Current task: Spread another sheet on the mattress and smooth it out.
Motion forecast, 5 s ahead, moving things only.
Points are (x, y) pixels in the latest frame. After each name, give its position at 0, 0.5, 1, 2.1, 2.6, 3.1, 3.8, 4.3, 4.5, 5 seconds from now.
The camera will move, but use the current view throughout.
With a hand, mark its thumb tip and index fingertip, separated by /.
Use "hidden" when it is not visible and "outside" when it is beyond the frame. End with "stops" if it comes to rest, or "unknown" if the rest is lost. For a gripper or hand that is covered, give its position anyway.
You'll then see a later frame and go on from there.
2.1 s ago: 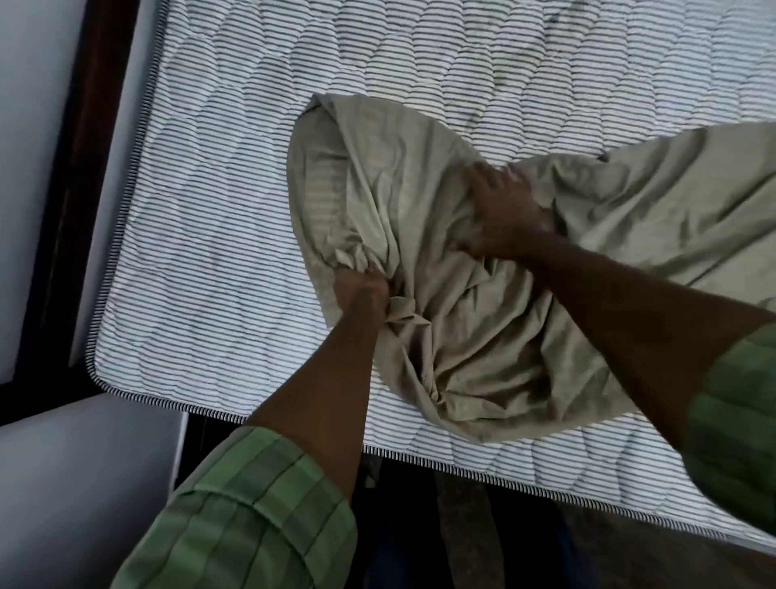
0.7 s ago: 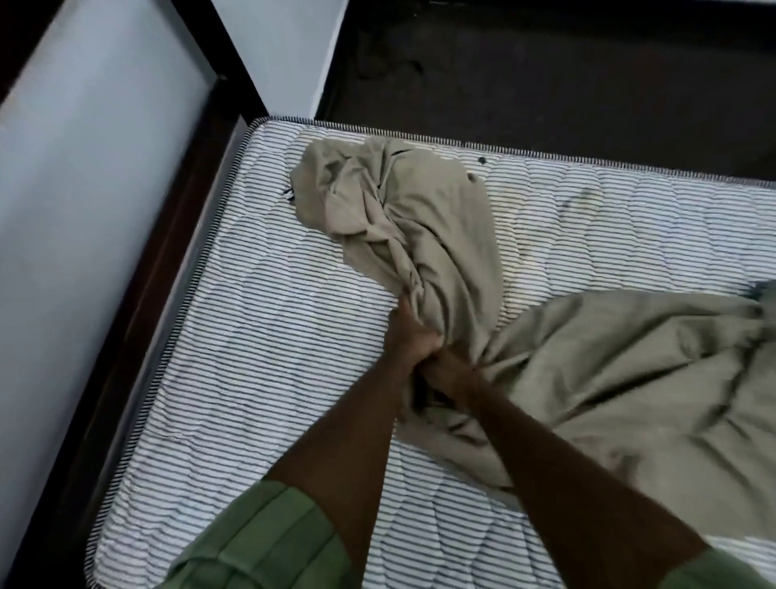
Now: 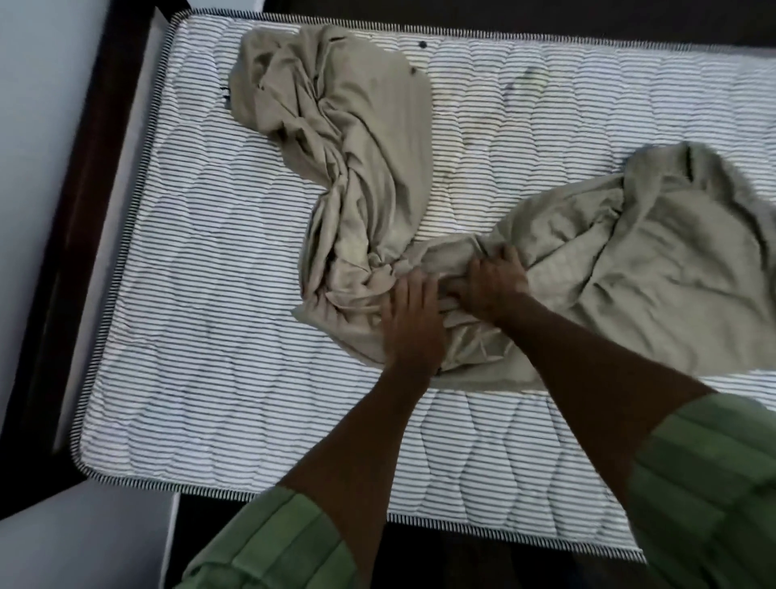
beige bed sheet: (455, 285) (421, 309) (375, 326) (374, 284) (362, 283) (371, 314) (381, 342) (369, 324) (356, 318) (346, 310)
left hand: (444, 323)/(426, 279) (432, 366)/(380, 359) (388, 431)/(343, 397) (353, 287)/(338, 295) (350, 291)/(330, 283) (324, 273)/(314, 269) (276, 249)/(268, 241) (179, 260)/(184, 246) (165, 255)/(194, 242) (234, 260)/(225, 256)
right hand: (447, 284)/(469, 272) (484, 390)/(504, 360) (427, 423)/(440, 446) (393, 306)/(406, 316) (365, 270)/(384, 272) (389, 270)/(390, 283) (341, 303)/(361, 295) (288, 258)/(250, 191) (231, 262)/(214, 179) (182, 194)/(199, 201)

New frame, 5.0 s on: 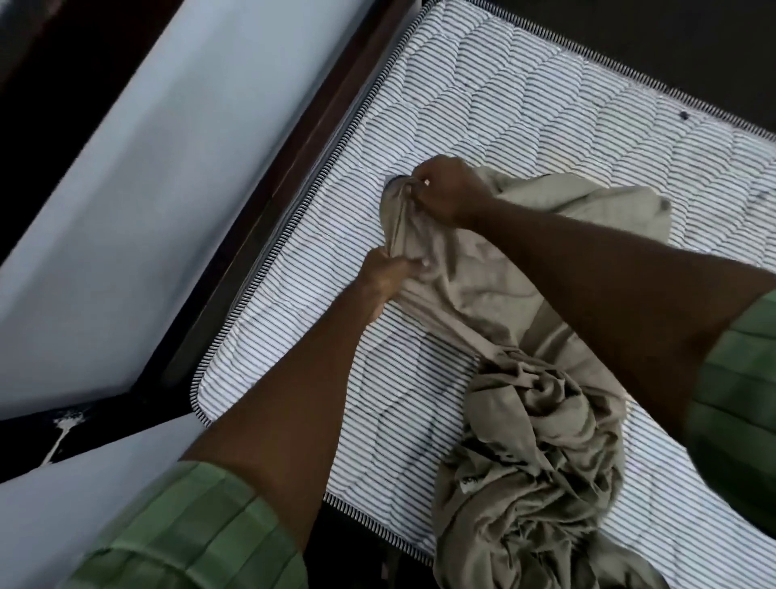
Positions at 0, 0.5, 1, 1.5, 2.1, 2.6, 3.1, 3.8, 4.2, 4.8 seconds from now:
beige bed sheet: (533, 370) (517, 302) (502, 310) (516, 301) (502, 365) (484, 319) (471, 360) (438, 393) (453, 372) (448, 389)
left hand: (429, 269)/(421, 260) (339, 232)/(353, 238) (413, 234)/(385, 190) (398, 289)/(384, 303) (447, 345)/(450, 348) (340, 304)/(342, 314) (314, 353)/(322, 369) (292, 427)/(241, 419) (430, 413)/(394, 386) (354, 474)/(326, 479)
right hand: (410, 184)/(415, 194) (487, 44)/(517, 12) (554, 232)/(635, 246) (426, 287)/(436, 298) (413, 209)/(426, 209) (366, 361)/(372, 367) (332, 447)/(348, 402) (350, 496)/(332, 487) (486, 473)/(487, 470) (402, 480)/(386, 487)

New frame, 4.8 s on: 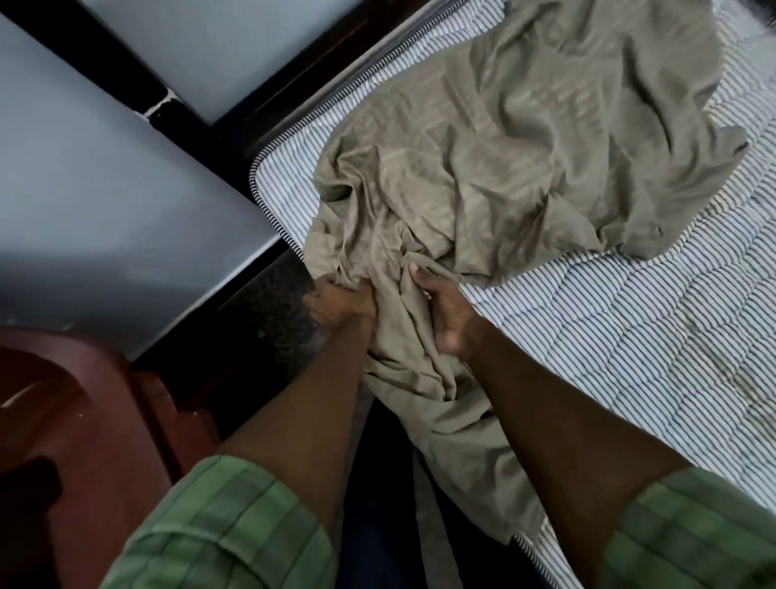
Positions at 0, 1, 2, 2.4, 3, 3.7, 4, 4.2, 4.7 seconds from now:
beige bed sheet: (473, 225) (475, 225) (479, 226) (476, 230) (471, 237) (438, 257) (453, 264) (446, 268) (463, 262)
left hand: (362, 278)/(336, 278) (365, 260)/(330, 234) (416, 310)/(400, 317) unknown
right hand: (407, 272)/(388, 284) (423, 306)/(407, 297) (456, 321)/(449, 325) unknown

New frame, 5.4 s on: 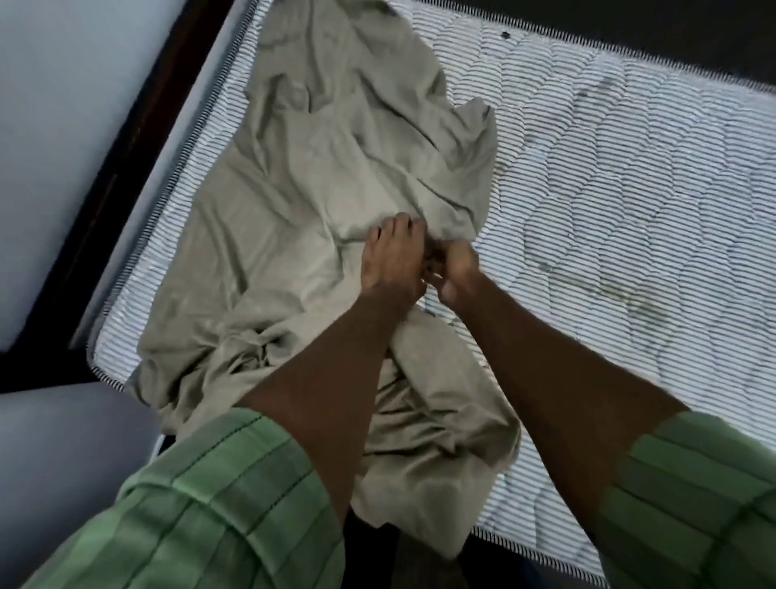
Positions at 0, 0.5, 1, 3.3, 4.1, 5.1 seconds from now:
beige bed sheet: (333, 279) (341, 256) (319, 234) (396, 228) (390, 248) (396, 247)
left hand: (418, 270)/(419, 234) (329, 121)/(326, 134) (309, 119)/(300, 117) (402, 158)/(387, 145) (346, 138)/(343, 147) (370, 137)/(371, 135)
right hand: (442, 248)/(430, 243) (368, 159)/(363, 164) (336, 128)/(347, 155) (541, 181)/(513, 180) (571, 187)/(593, 196) (451, 179)/(464, 189)

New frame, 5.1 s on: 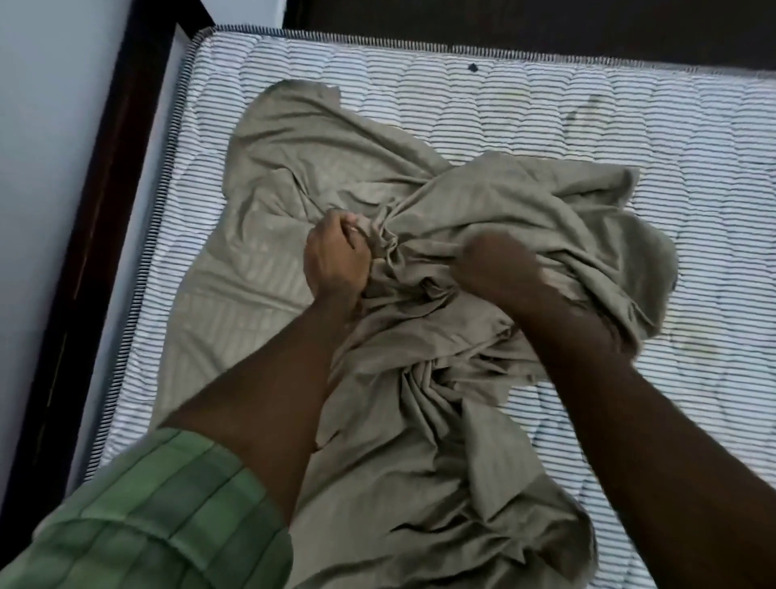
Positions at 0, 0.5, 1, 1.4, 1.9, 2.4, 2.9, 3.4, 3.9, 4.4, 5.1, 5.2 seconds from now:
beige bed sheet: (406, 346) (371, 332) (326, 262) (339, 283) (343, 289) (308, 360) (250, 371) (240, 396) (238, 381) (265, 420) (306, 362) (308, 349)
left hand: (350, 228)/(349, 223) (291, 214)/(263, 196) (212, 129)/(171, 85) (232, 220)/(227, 197) (207, 319)/(200, 303) (183, 480)/(151, 491) (100, 512)/(115, 513) (123, 559)/(79, 539) (101, 551)/(73, 544) (105, 554)/(106, 549) (195, 457)/(185, 434) (204, 428)/(200, 409)
right hand: (454, 261)/(468, 265) (340, 190)/(351, 177) (237, 57)/(259, 2) (300, 162)/(299, 149) (221, 328)/(236, 321) (177, 458)/(192, 432) (162, 478)/(173, 494) (141, 481)/(121, 445) (97, 479)/(108, 432) (174, 549)/(183, 511) (221, 382)/(231, 347) (220, 379)/(221, 365)

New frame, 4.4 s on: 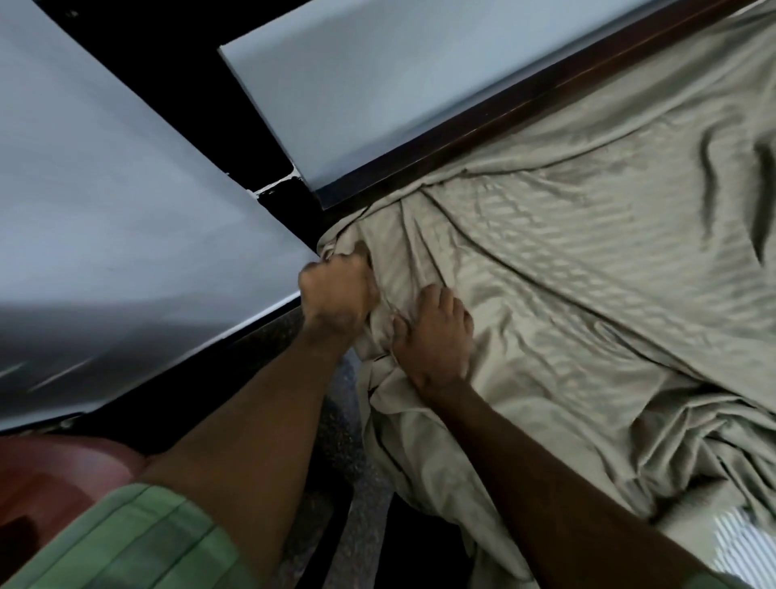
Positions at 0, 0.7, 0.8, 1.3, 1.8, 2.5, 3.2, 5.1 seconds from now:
beige bed sheet: (594, 322) (638, 317) (655, 311) (653, 298) (637, 256) (702, 242) (699, 216) (765, 303)
left hand: (364, 266)/(358, 262) (478, 279)/(483, 257) (508, 270)/(512, 254) (606, 164)/(613, 115) (591, 127)/(577, 97) (697, 168)/(743, 83) (720, 124)/(739, 79) unknown
right hand: (400, 317)/(425, 301) (529, 252)/(561, 238) (538, 250)/(546, 242) (635, 157)/(684, 104) (613, 120)/(632, 76) (750, 92)/outside (743, 68)/(752, 30) outside

